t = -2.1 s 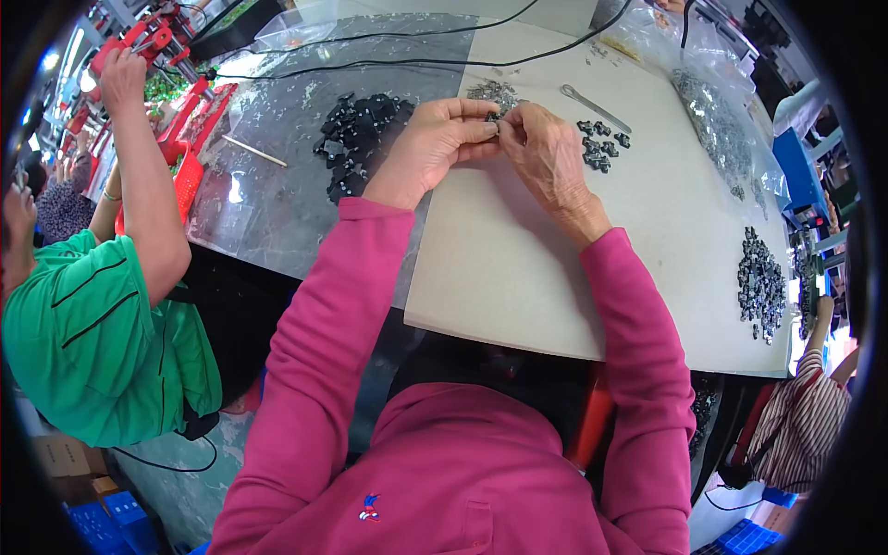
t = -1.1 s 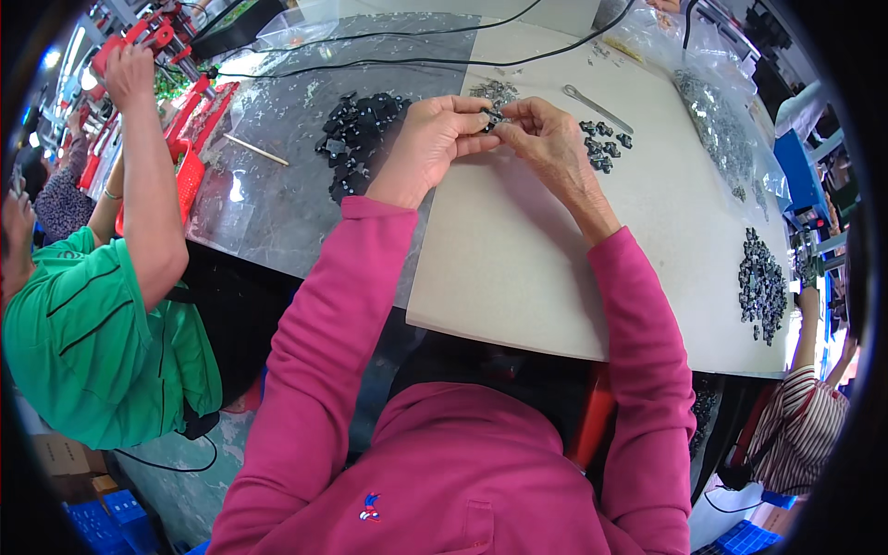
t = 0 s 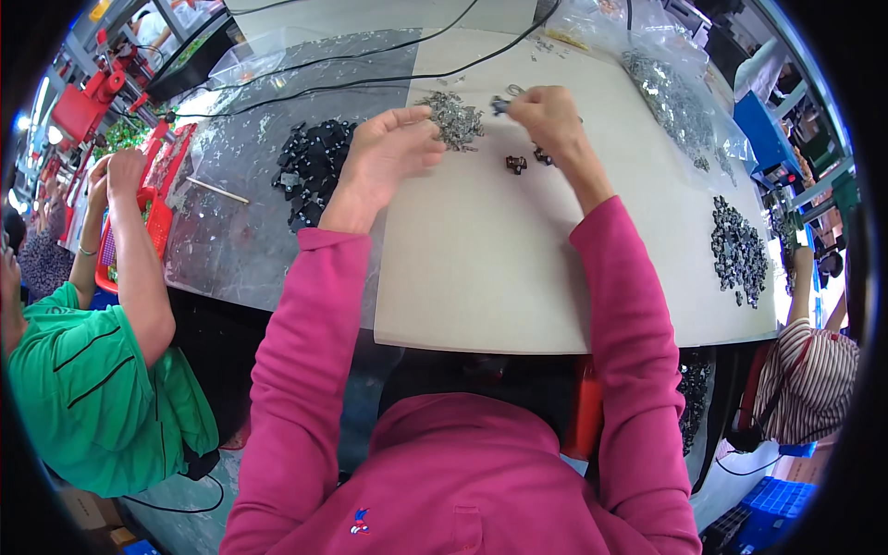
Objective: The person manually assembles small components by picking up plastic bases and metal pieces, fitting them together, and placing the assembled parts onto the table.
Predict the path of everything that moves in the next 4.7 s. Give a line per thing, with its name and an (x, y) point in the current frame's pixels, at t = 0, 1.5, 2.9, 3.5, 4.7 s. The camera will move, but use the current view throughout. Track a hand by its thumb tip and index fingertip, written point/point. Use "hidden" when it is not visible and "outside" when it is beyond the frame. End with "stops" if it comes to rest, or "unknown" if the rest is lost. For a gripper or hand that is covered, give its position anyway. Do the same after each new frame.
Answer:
small black plastic base: hidden (383, 133) (446, 135) stops
left hand: (429, 123)/(428, 117) (384, 143)/(369, 135) (436, 130)/(441, 121) (450, 139)/(453, 120) (438, 133)/(443, 123)
right hand: (512, 112)/(519, 119) (486, 156)/(486, 154) (467, 126)/(473, 130) (467, 131)/(477, 130) (461, 138)/(463, 142)

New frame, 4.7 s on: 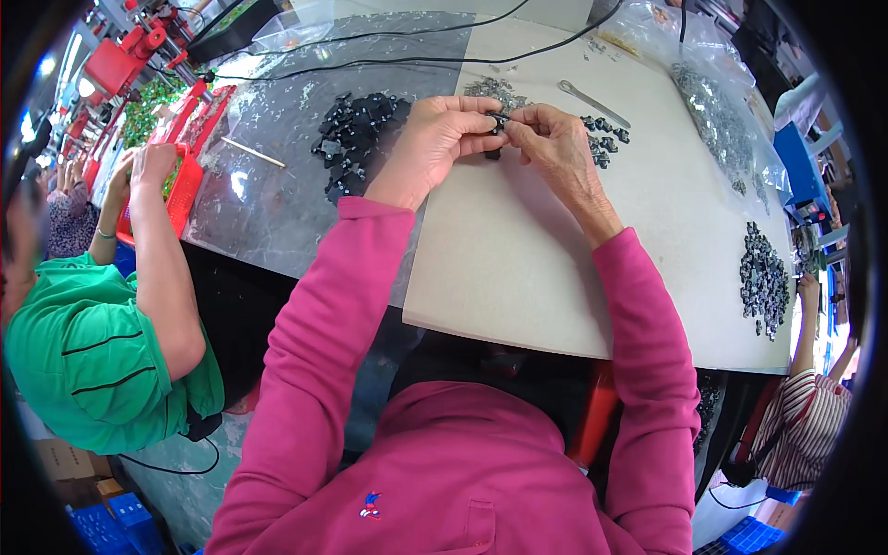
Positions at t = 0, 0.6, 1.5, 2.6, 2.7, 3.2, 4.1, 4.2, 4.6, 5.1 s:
small black plastic base: (498, 122) (525, 114) hidden hidden hidden hidden hidden hidden hidden hidden
small black plastic base: (493, 154) (493, 154) (493, 154) (485, 146) (485, 146) (486, 120) (494, 110) (496, 113) stops
left hand: (489, 117)/(495, 108) (497, 116)/(496, 104) (451, 103)/(452, 96) (475, 136)/(476, 131) (475, 136)/(476, 131) (480, 116)/(474, 118) (484, 111)/(491, 104) stops
right hand: (512, 125)/(513, 130) (542, 116)/(542, 124) (520, 142)/(520, 137) (515, 132)/(519, 132) (515, 132)/(520, 133) (529, 125)/(529, 122) (506, 120)/(510, 124) (506, 120)/(510, 124) (505, 128)/(509, 122) (504, 129)/(509, 120)

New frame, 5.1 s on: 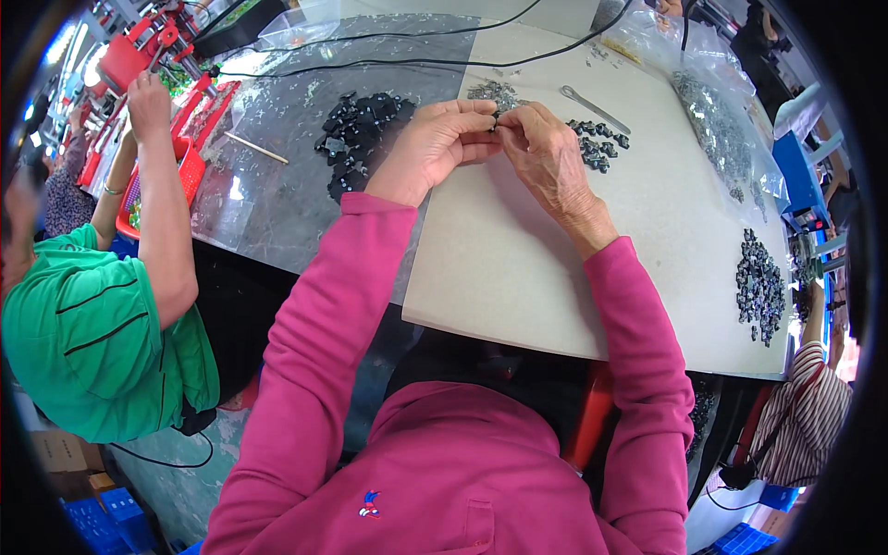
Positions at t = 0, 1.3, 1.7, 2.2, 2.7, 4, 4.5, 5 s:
right hand: (506, 131)/(511, 122) (515, 132)/(518, 125) (515, 132)/(519, 124) (516, 132)/(520, 125) (513, 132)/(518, 128) (517, 126)/(519, 121) (522, 132)/(518, 140) (516, 136)/(517, 146)

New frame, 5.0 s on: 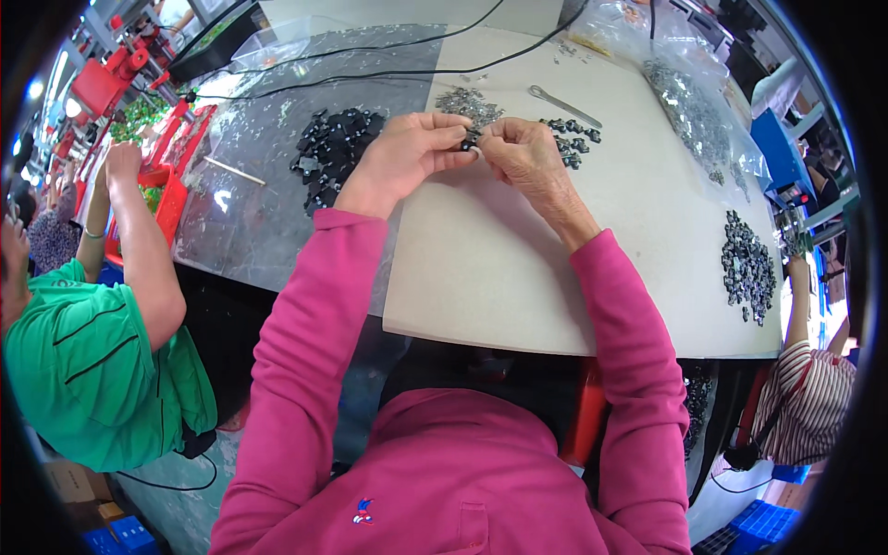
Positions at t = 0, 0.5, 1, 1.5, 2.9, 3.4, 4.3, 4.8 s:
small black plastic base: (470, 139) (583, 113) (589, 132) (595, 152) (605, 155) (603, 155) hidden hidden
small black plastic base: hidden hidden hidden hidden (406, 146) (412, 139) (456, 126) (462, 126)
small silver metal piece: hidden hidden hidden hidden (516, 135) (516, 135) (517, 136) (469, 136)
left hand: (461, 127)/(469, 125) (452, 117)/(454, 113) (417, 100)/(415, 93) (401, 134)/(397, 122) (400, 144)/(407, 126) (410, 146)/(414, 131) (452, 126)/(459, 114) (462, 130)/(467, 112)
right hand: (485, 140)/(486, 151) (588, 116)/(593, 129) (582, 117)/(580, 117) (492, 145)/(497, 137) (614, 157)/(612, 163) (614, 148)/(615, 156) (530, 136)/(527, 131) (480, 140)/(485, 141)

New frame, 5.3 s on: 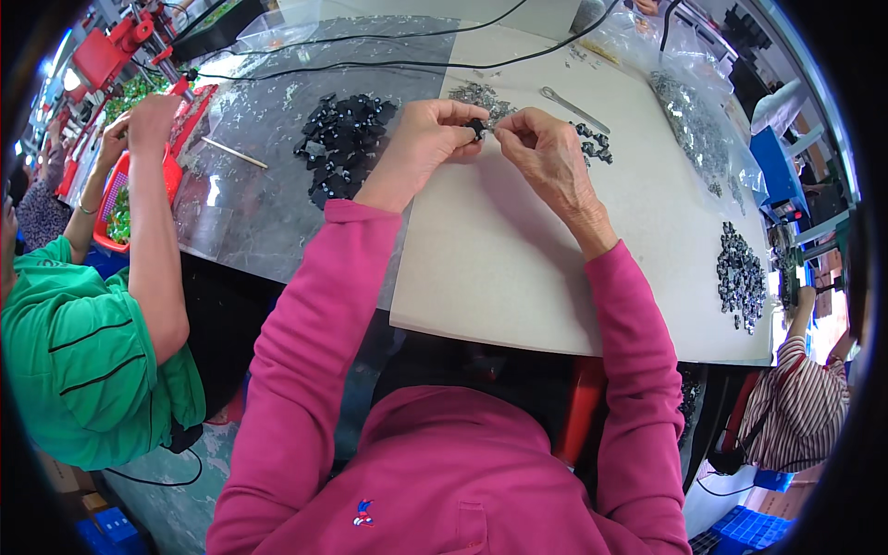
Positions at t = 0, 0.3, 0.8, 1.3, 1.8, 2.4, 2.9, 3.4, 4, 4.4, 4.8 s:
left hand: (481, 134)/(483, 114) (487, 138)/(491, 120) (487, 140)/(495, 119) (487, 144)/(499, 127) (489, 141)/(499, 128) (486, 143)/(498, 128) (489, 145)/(498, 131) (483, 134)/(494, 124) (476, 127)/(483, 116) stops

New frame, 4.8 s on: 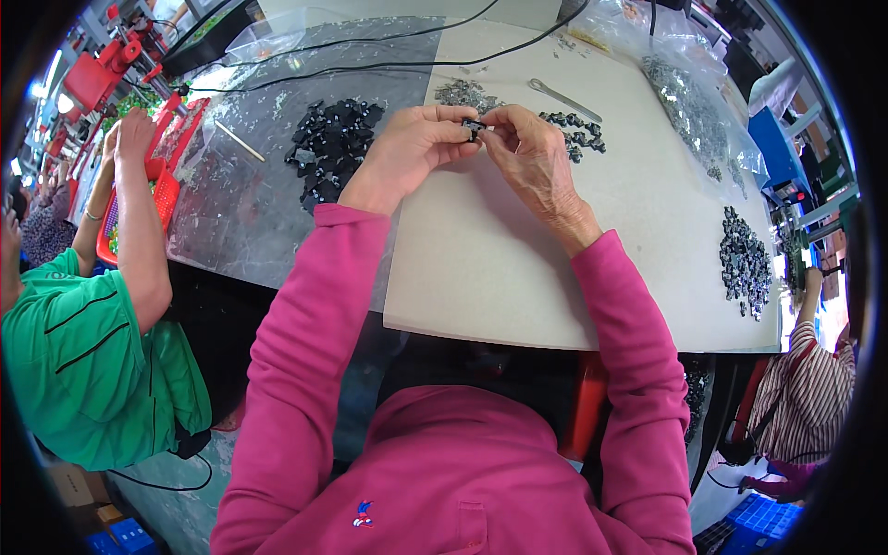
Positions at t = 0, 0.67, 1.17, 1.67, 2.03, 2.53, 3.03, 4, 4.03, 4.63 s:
small black plastic base: (473, 129) (482, 130) (480, 130) (483, 124) (484, 122) (568, 99) hidden hidden hidden hidden
left hand: (466, 128)/(472, 116) (473, 132)/(478, 119) (469, 128)/(473, 115) (471, 122)/(474, 109) (473, 124)/(476, 107) (462, 116)/(461, 106) (425, 106)/(426, 96) (419, 134)/(420, 120) stops
right hand: (488, 134)/(494, 123) (497, 138)/(497, 147) (494, 135)/(495, 144) (498, 125)/(498, 140) (500, 124)/(500, 140) (577, 101)/(579, 110) (575, 105)/(573, 109) (469, 147)/(471, 133) (471, 144)/(473, 131) (468, 142)/(469, 137)

